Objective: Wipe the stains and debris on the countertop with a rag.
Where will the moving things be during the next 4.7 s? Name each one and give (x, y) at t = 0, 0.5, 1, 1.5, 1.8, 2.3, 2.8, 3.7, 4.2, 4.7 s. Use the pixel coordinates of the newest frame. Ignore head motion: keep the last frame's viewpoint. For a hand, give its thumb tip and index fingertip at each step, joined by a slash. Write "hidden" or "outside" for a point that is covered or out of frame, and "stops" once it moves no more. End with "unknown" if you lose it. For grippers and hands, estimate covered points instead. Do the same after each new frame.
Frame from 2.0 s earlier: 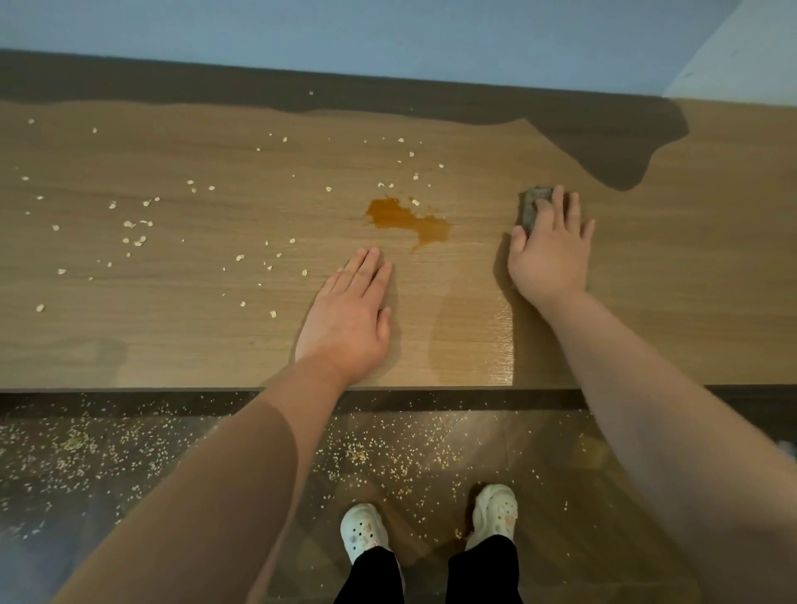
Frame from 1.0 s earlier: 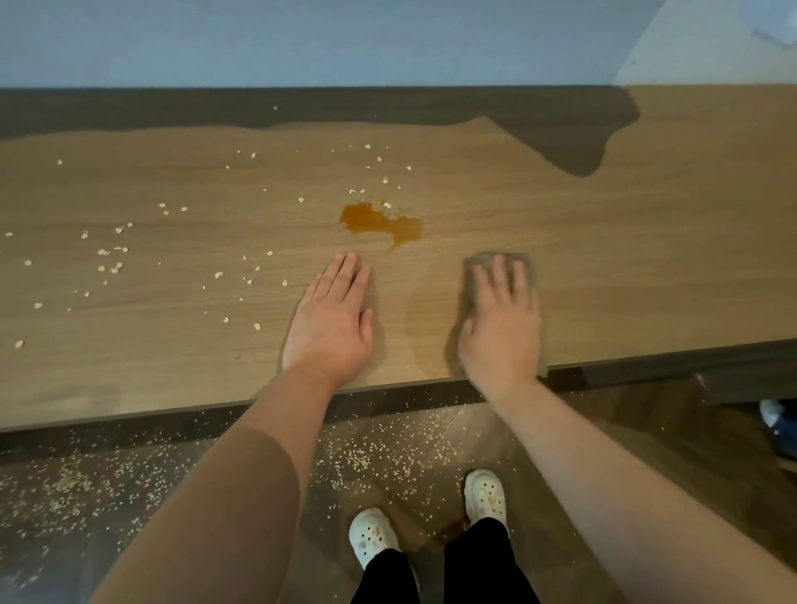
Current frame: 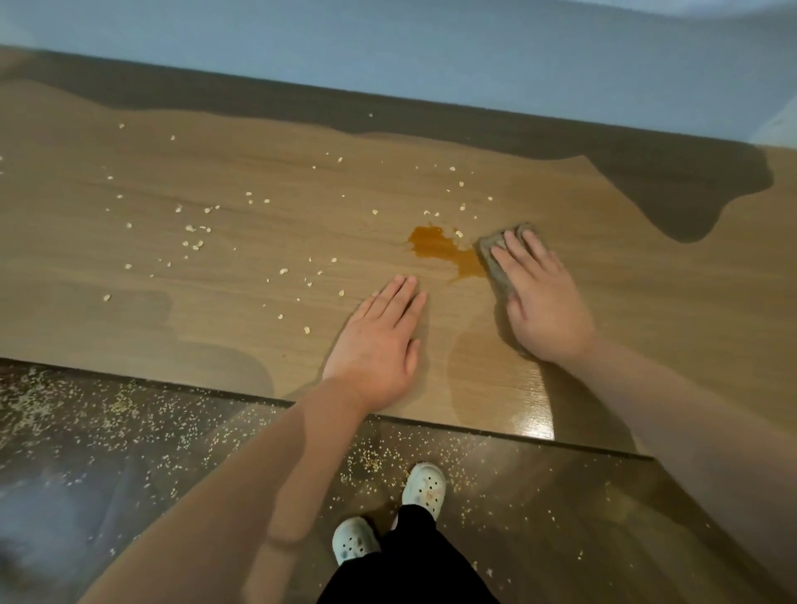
gray rag: (512, 255) (530, 235) (543, 206) (566, 174) (538, 183) (517, 149) (448, 188) (508, 165) (564, 204) (538, 243)
left hand: (420, 331)/(423, 279) (419, 332)/(421, 279) (380, 281)/(370, 230) (379, 246)/(344, 200) (378, 242)/(345, 200) stops
right hand: (511, 287)/(500, 240) (534, 259)/(522, 215) (535, 232)/(540, 191) (538, 191)/(561, 157) (538, 206)/(528, 167) (520, 169)/(500, 133) (479, 206)/(435, 194) (526, 188)/(492, 158) (540, 238)/(552, 191) (518, 262)/(524, 228)

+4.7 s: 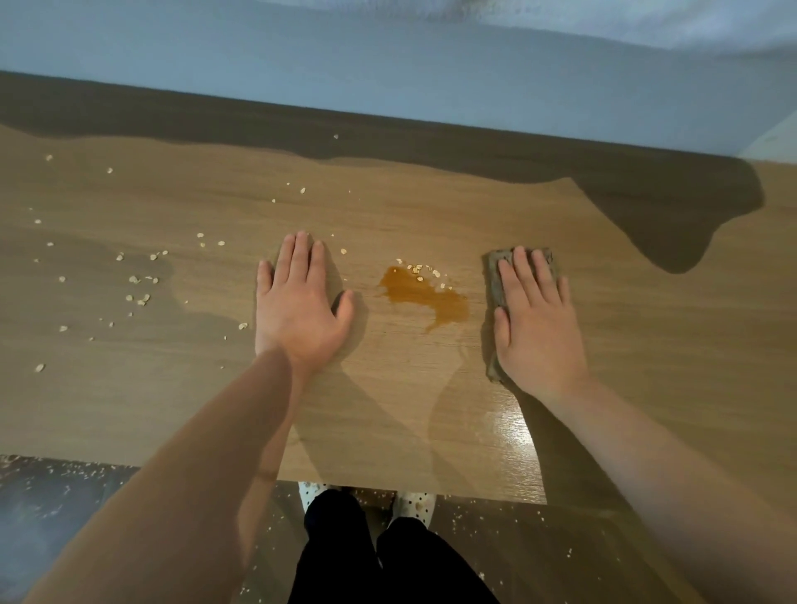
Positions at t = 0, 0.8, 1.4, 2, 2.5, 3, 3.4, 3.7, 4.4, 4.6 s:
gray rag: (521, 281) (449, 254) (404, 274) (390, 310) (442, 303) (480, 340) (539, 385) (419, 383) (504, 348) (480, 292)
left hand: (344, 282)/(310, 236) (339, 283)/(309, 234) (240, 340)/(225, 278) (228, 347)/(219, 286) (241, 349)/(231, 289) (240, 345)/(230, 289) (203, 389)/(209, 323) (219, 389)/(209, 322) (230, 380)/(209, 313) (231, 378)/(210, 314)
right hand: (500, 305)/(506, 262) (425, 273)/(433, 226) (398, 307)/(387, 254) (411, 349)/(372, 303) (452, 336)/(431, 283) (463, 362)/(469, 311) (526, 409)/(533, 357) (379, 398)/(409, 344) (475, 371)/(497, 319) (447, 307)/(469, 261)

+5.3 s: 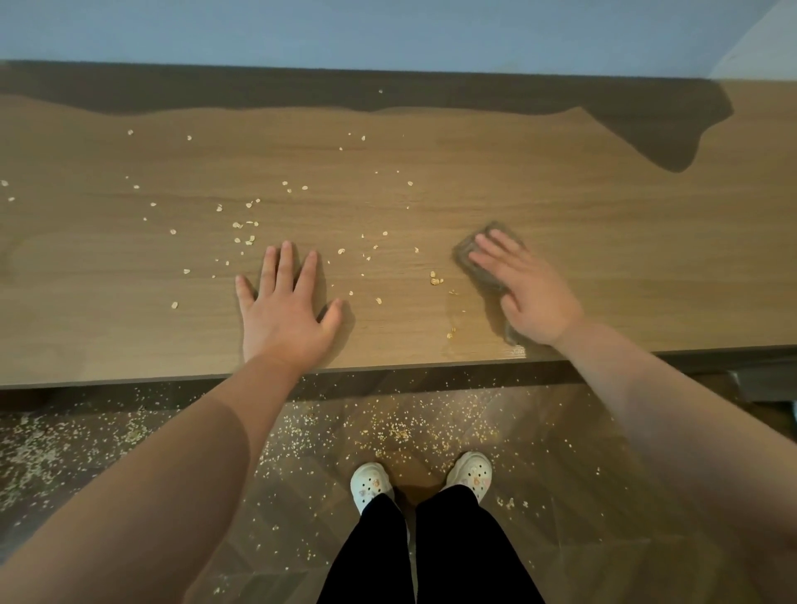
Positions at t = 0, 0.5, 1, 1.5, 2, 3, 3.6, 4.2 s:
gray rag: (494, 255) (543, 245) (451, 272) (458, 269) (446, 241) (457, 206) (457, 152) (436, 112)
left hand: (336, 294)/(309, 247) (336, 294)/(310, 249) (323, 294)/(306, 248) (318, 293)/(305, 247) (321, 294)/(306, 248) (322, 288)/(307, 249) (328, 273)/(302, 231) (327, 276)/(302, 236)
right hand: (504, 287)/(475, 248) (542, 275)/(529, 227) (420, 298)/(440, 247) (438, 301)/(446, 249) (457, 277)/(429, 227) (459, 236)/(444, 186) (454, 158)/(450, 130) (430, 126)/(426, 94)

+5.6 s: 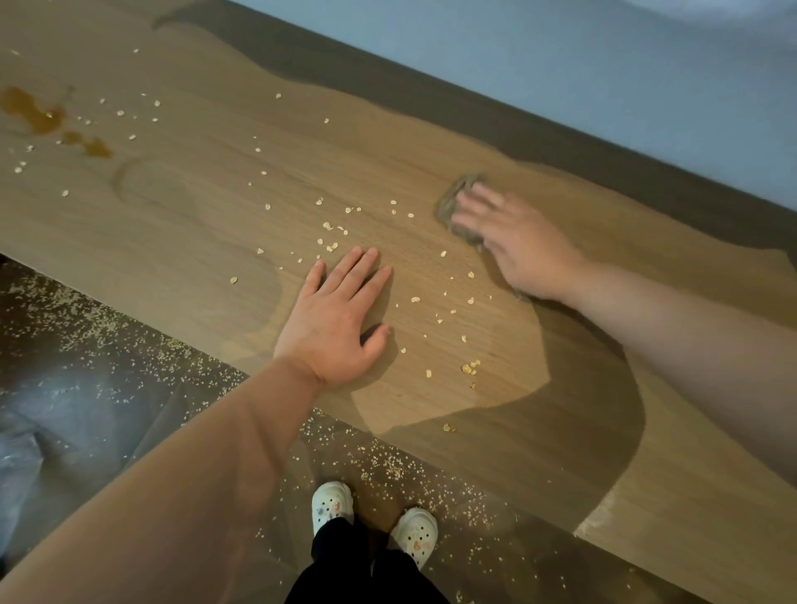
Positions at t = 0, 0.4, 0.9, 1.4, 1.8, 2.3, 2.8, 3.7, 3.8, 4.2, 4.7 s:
gray rag: (472, 210) (467, 234) (493, 256) (555, 256) (606, 288) (667, 405) (569, 386) (457, 332) (487, 325) (440, 292) (426, 296)
left hand: (388, 323)/(385, 265) (387, 322)/(385, 264) (387, 321)/(386, 262) (389, 320)/(385, 259) (385, 317)/(386, 256) (370, 329)/(377, 274) (338, 330)/(346, 271) (333, 337)/(348, 274) (333, 338)/(348, 275) (337, 335)/(349, 273) (312, 337)/(343, 280)
right hand: (490, 235)/(454, 208) (493, 272)/(451, 241) (523, 285)/(480, 260) (566, 289)/(543, 251) (606, 327)/(592, 275) (645, 439)/(657, 385) (557, 435)/(575, 361) (477, 386)/(447, 323) (517, 372)/(481, 315) (471, 335)/(427, 286) (459, 330)/(406, 297)

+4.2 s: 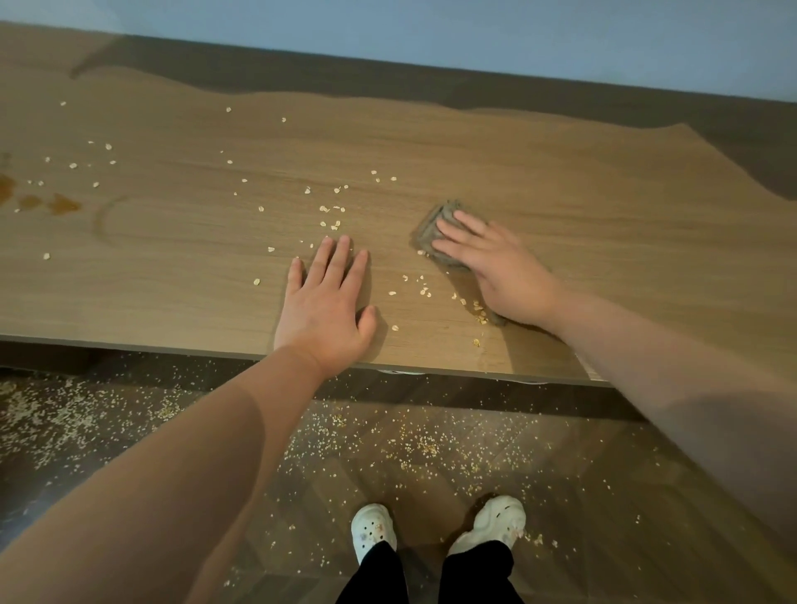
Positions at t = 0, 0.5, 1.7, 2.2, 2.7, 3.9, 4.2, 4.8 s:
gray rag: (447, 233) (436, 240) (416, 267) (478, 254) (528, 251) (507, 196) (512, 233) (501, 270)
left hand: (371, 299)/(361, 244) (352, 305)/(358, 252) stops
right hand: (484, 262)/(435, 231) (472, 261)/(420, 246) (450, 305)/(403, 265) (497, 286)/(464, 237) (516, 282)/(518, 227) (514, 220)/(505, 178) (525, 262)/(498, 223) (495, 309)/(492, 258)

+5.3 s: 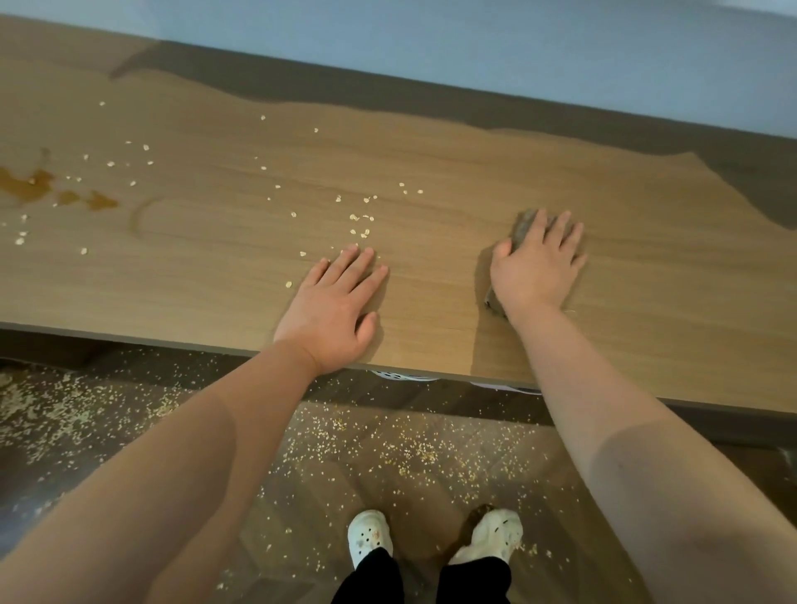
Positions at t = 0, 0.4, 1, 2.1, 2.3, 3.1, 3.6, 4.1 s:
gray rag: (524, 247) (537, 241) (497, 193) (417, 262) (488, 252) (476, 234) (451, 190) (441, 167)
left hand: (375, 310)/(382, 265) (377, 309)/(385, 260) (375, 306)/(374, 254) (268, 268)/(262, 221) (271, 268)/(264, 220) (256, 244)/(220, 201) stops
right hand: (509, 242)/(547, 212) (528, 241)/(545, 208) (479, 206)/(496, 176) (393, 282)/(412, 238) (477, 273)/(488, 231) (469, 259)/(478, 212) (455, 211)/(451, 174) (446, 188)/(439, 152)

